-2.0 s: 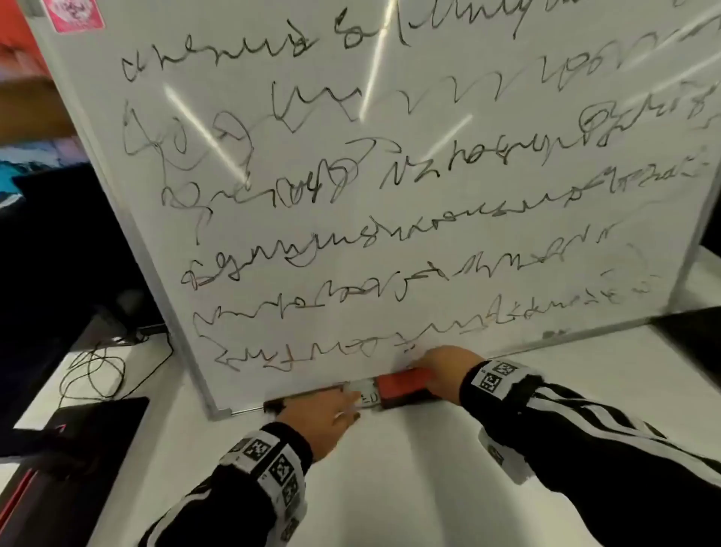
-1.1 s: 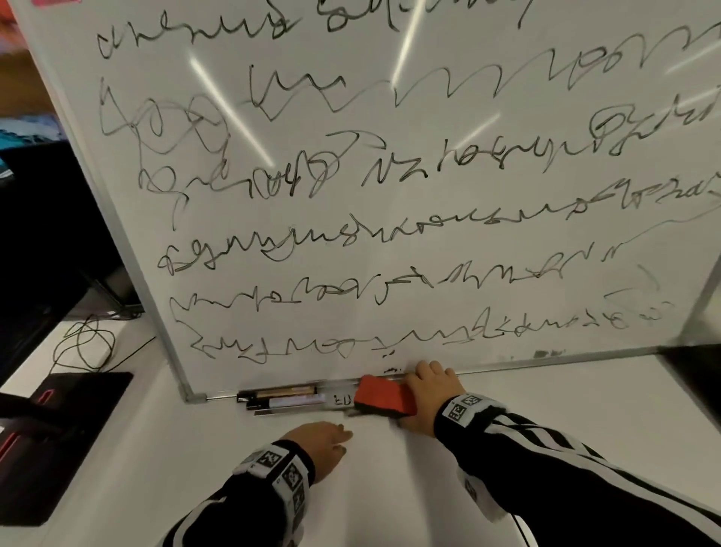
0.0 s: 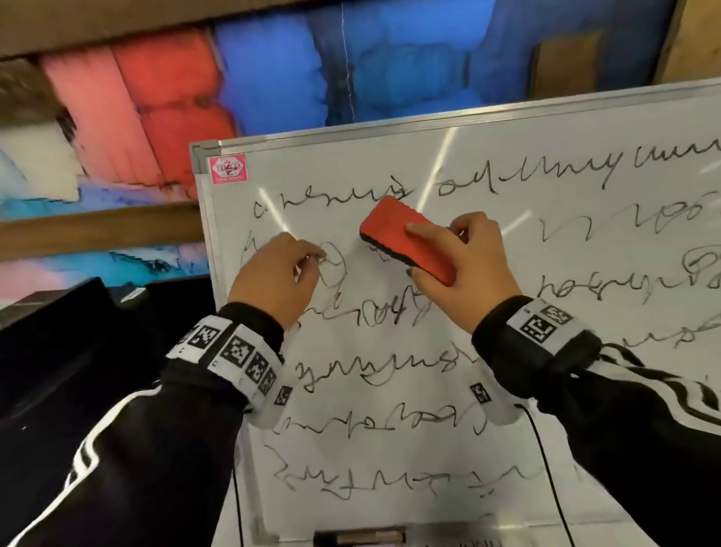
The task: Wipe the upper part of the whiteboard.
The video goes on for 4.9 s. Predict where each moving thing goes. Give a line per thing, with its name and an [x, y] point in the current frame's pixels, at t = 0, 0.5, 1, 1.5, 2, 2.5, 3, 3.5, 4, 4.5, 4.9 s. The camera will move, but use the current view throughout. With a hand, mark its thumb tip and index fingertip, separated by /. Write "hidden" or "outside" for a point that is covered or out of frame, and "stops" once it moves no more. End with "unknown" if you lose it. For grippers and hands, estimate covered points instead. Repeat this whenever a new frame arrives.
red whiteboard eraser: [408, 239] [344, 182] [332, 210] [315, 196] [285, 209] [282, 204] [316, 203] [395, 202] [367, 204] [388, 193] [348, 221]
left hand: [312, 254]/[326, 250] [254, 150]/[276, 135] [238, 146]/[262, 128] [231, 160]/[262, 133] [234, 161]/[261, 130] [230, 166]/[259, 129] [243, 155]/[260, 128] [273, 154]/[263, 132] [310, 150]/[312, 123] [306, 161]/[311, 124] [306, 164]/[309, 124]
right hand: [413, 270]/[413, 225] [350, 215]/[348, 174] [347, 242]/[335, 203] [333, 231]/[319, 191] [307, 249]/[292, 207] [303, 237]/[290, 204] [331, 244]/[323, 200] [398, 238]/[398, 196] [379, 246]/[371, 203] [391, 234]/[391, 190] [361, 267]/[354, 221]

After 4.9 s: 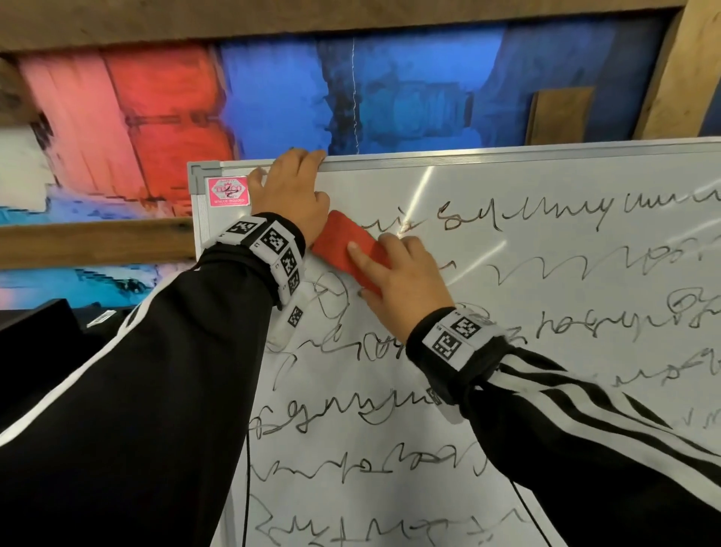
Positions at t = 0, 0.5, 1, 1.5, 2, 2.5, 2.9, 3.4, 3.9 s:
red whiteboard eraser: [354, 250] [448, 228] [460, 225] [473, 238] [439, 223] [469, 239] [493, 243] [527, 239] [536, 223]
left hand: [313, 190]/[317, 150] [311, 185]/[319, 151] [339, 181]/[346, 148] [337, 185]/[345, 148] [336, 186]/[344, 149] [340, 187]/[344, 149] [345, 188]/[345, 150] [351, 187]/[345, 151] [453, 179]/[447, 143]
right hand: [365, 298]/[360, 250] [445, 268]/[451, 223] [468, 265]/[463, 222] [477, 278]/[470, 236] [449, 262]/[441, 218] [481, 282]/[471, 238] [502, 290]/[496, 245] [532, 276]/[530, 233] [539, 259]/[539, 216]

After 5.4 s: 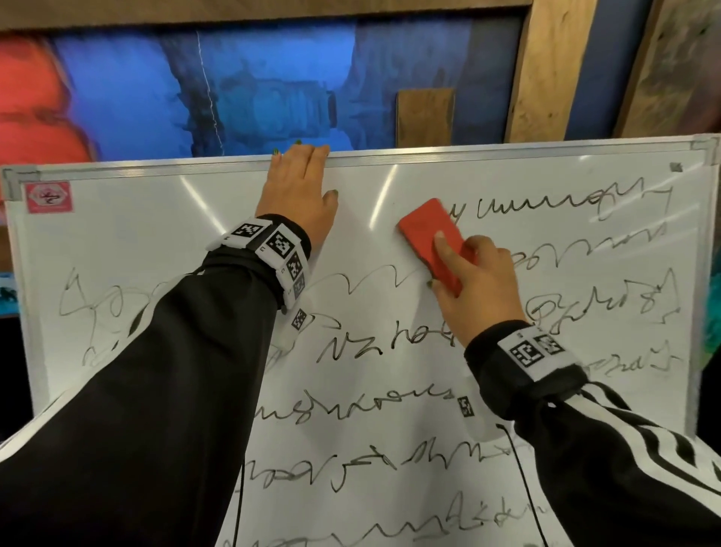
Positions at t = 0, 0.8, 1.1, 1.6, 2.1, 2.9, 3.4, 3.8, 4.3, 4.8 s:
red whiteboard eraser: [437, 245] [385, 242] [466, 250] [467, 235] [498, 234] [519, 237] [528, 254] [529, 252] [571, 225] [586, 229]
left hand: [329, 185]/[321, 141] [330, 183]/[322, 143] [328, 178]/[324, 146] [372, 168]/[362, 146] [374, 182]/[358, 144] [374, 184]/[358, 143] [374, 188]/[358, 144] [410, 175]/[394, 143] [471, 178]/[461, 136] [470, 183]/[458, 139]
right hand: [433, 283]/[437, 237] [388, 285]/[387, 237] [456, 283]/[468, 237] [466, 272]/[470, 227] [497, 274]/[501, 228] [508, 270]/[521, 223] [513, 288]/[533, 238] [518, 285]/[537, 233] [556, 254]/[583, 207] [564, 253]/[598, 208]

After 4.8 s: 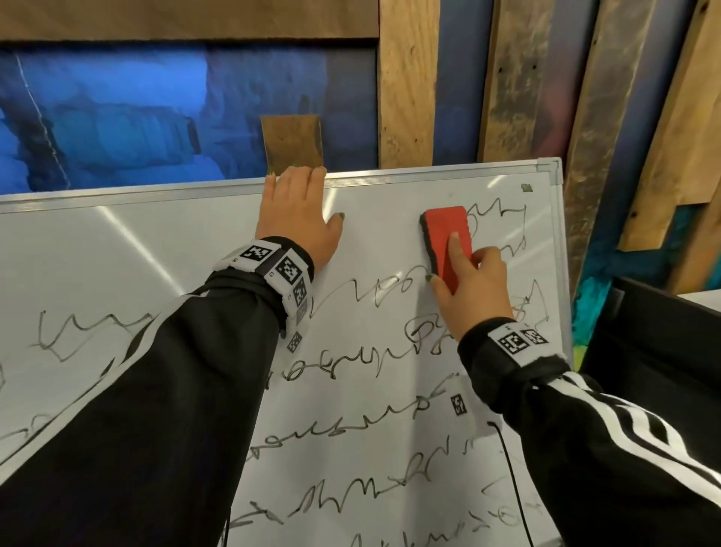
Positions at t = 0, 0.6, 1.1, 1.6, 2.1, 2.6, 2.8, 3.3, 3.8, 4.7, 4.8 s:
red whiteboard eraser: [449, 249] [452, 266] [479, 238] [499, 226] [507, 234] [482, 261] [481, 269] [508, 255] [528, 254] [465, 306] [480, 290]
right hand: [433, 273]/[458, 228] [428, 289]/[462, 241] [456, 255]/[489, 217] [475, 241]/[511, 210] [480, 247]/[519, 221] [456, 279]/[490, 242] [462, 289]/[492, 246] [486, 272]/[517, 235] [504, 268]/[537, 237] [445, 327]/[475, 280] [457, 311]/[490, 267]

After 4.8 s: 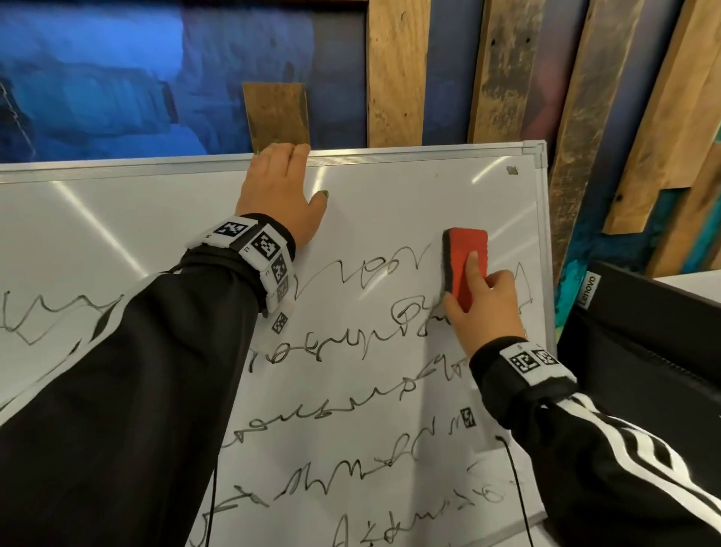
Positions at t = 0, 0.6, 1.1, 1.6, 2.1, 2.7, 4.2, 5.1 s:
red whiteboard eraser: [466, 270] [418, 293] [406, 266] [364, 285] [363, 262] [331, 290] [311, 293] [241, 304]
left hand: [321, 187]/[302, 142] [320, 187]/[302, 139] [222, 192]/[199, 145] [228, 193]/[202, 149] [225, 193]/[203, 149] [220, 197]/[203, 149] [129, 191]/[118, 157] [97, 202]/[88, 154]
right hand: [443, 290]/[477, 247] [405, 321]/[423, 268] [423, 294]/[404, 253] [355, 300]/[364, 276] [355, 284]/[363, 247] [331, 301]/[331, 283] [301, 300]/[320, 270] [239, 319]/[247, 290]

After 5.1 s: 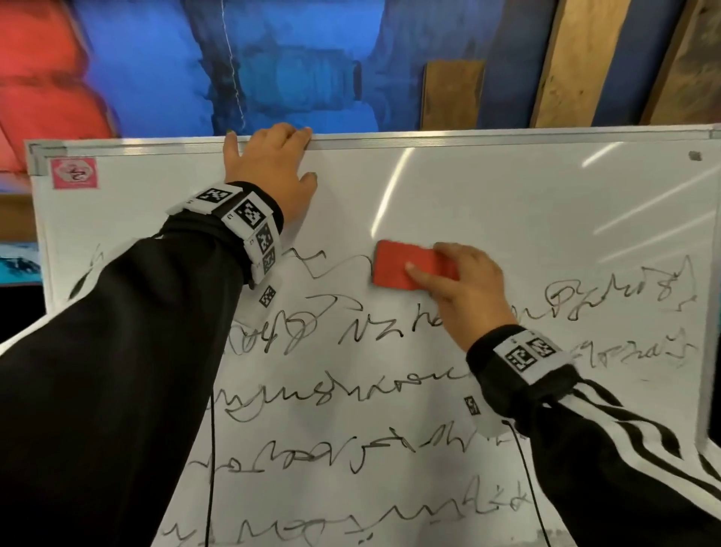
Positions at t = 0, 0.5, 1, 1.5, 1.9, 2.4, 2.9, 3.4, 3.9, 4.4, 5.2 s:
red whiteboard eraser: [417, 267] [434, 242] [397, 240] [334, 255] [318, 258] [339, 227] [278, 274] [287, 230] [267, 262] [263, 264] [226, 255]
left hand: [312, 168]/[306, 127] [305, 172]/[298, 125] [240, 170]/[231, 131] [246, 171]/[233, 132] [244, 172]/[230, 131] [245, 172]/[233, 131] [247, 177]/[232, 129] [248, 181]/[234, 132] [232, 174]/[230, 129] [157, 171]/[155, 128] [167, 177]/[157, 131]
right hand: [419, 280]/[419, 255] [428, 263]/[433, 246] [399, 267]/[391, 239] [349, 285]/[324, 256] [333, 293]/[307, 266] [352, 256]/[330, 231] [301, 300]/[268, 278] [308, 260]/[280, 234] [296, 291]/[257, 263] [288, 292]/[253, 266] [250, 291]/[220, 257]

